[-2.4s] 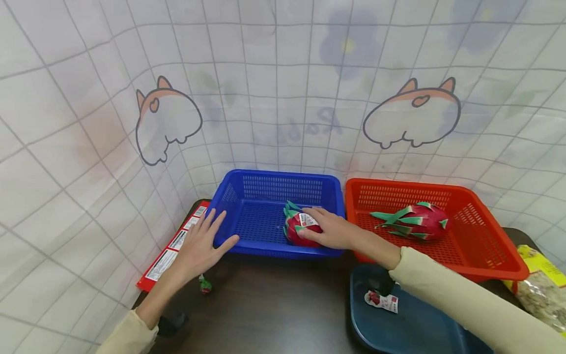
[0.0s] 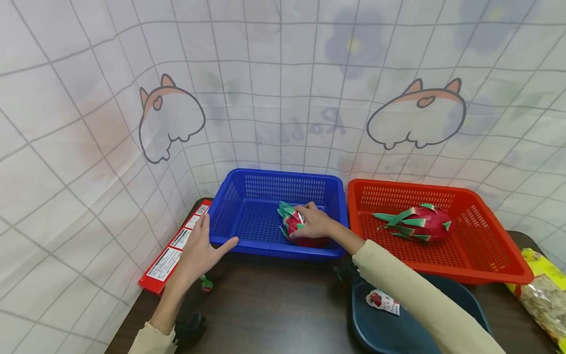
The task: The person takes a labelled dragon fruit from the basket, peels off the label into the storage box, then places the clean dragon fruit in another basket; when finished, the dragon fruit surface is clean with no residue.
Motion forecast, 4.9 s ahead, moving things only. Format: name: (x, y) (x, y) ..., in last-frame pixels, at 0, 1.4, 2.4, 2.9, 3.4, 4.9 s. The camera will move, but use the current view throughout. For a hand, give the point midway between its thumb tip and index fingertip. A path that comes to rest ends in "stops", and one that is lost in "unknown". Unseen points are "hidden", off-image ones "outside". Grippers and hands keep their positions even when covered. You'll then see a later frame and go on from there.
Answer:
red dragon fruit with green scales: (302, 226) (293, 220) (292, 245) (294, 284) (291, 306) (289, 312)
white and red fruit label sticker: (301, 217) (299, 212) (305, 232) (307, 269) (299, 289) (297, 294)
right hand: (289, 219) (285, 214) (286, 240) (288, 276) (283, 299) (284, 297)

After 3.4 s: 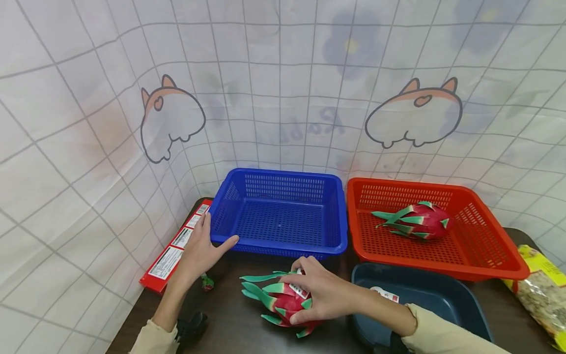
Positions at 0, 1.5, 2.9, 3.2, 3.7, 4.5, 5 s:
red dragon fruit with green scales: (291, 303) (290, 309) (297, 310) stops
white and red fruit label sticker: (299, 286) (297, 291) (300, 290) (299, 292) (300, 296) stops
left hand: (223, 222) (239, 224) (293, 297) (293, 298) (293, 303) stops
right hand: (284, 296) (284, 294) (304, 274) (303, 272) (302, 275) stops

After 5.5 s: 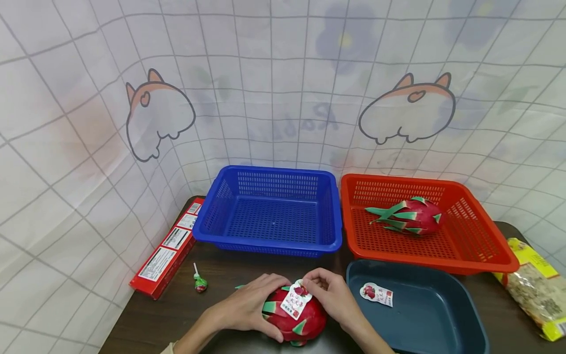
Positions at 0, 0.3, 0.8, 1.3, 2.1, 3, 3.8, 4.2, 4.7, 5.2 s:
white and red fruit label sticker: (296, 299) (297, 299) (297, 300) (297, 299) (298, 300) (298, 300) (299, 300) (299, 299) (299, 299) (308, 289)
right hand: (301, 277) (301, 276) (302, 277) (303, 277) (304, 277) (305, 278) (306, 277) (306, 277) (306, 276) (318, 270)

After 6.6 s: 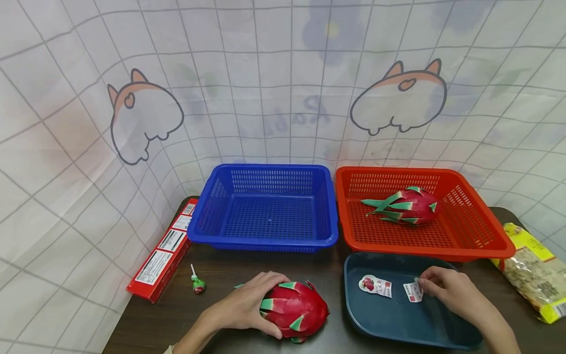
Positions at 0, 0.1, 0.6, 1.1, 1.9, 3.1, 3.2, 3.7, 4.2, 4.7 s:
left hand: (288, 301) (288, 301) (288, 300) (288, 300) (288, 300) (288, 300) (288, 300) (288, 297) (290, 295) (291, 287)
right hand: (413, 278) (414, 279) (418, 285) (419, 285) (431, 268) (493, 235) stops

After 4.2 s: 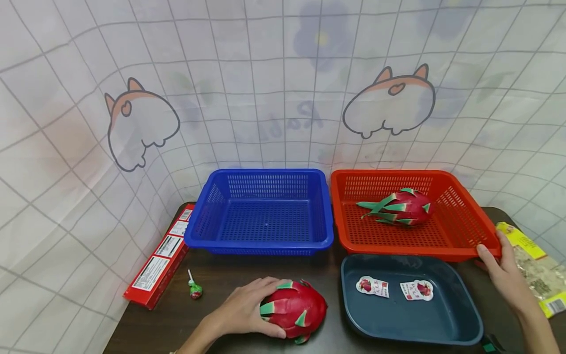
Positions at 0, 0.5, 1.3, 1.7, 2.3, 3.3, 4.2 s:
red dragon fruit with green scales: (293, 309) (294, 307) (306, 301) (349, 275) (400, 218) (402, 229) (389, 231)
left hand: (287, 299) (288, 291) (296, 286) (337, 264) (393, 210) (400, 217) (378, 221)

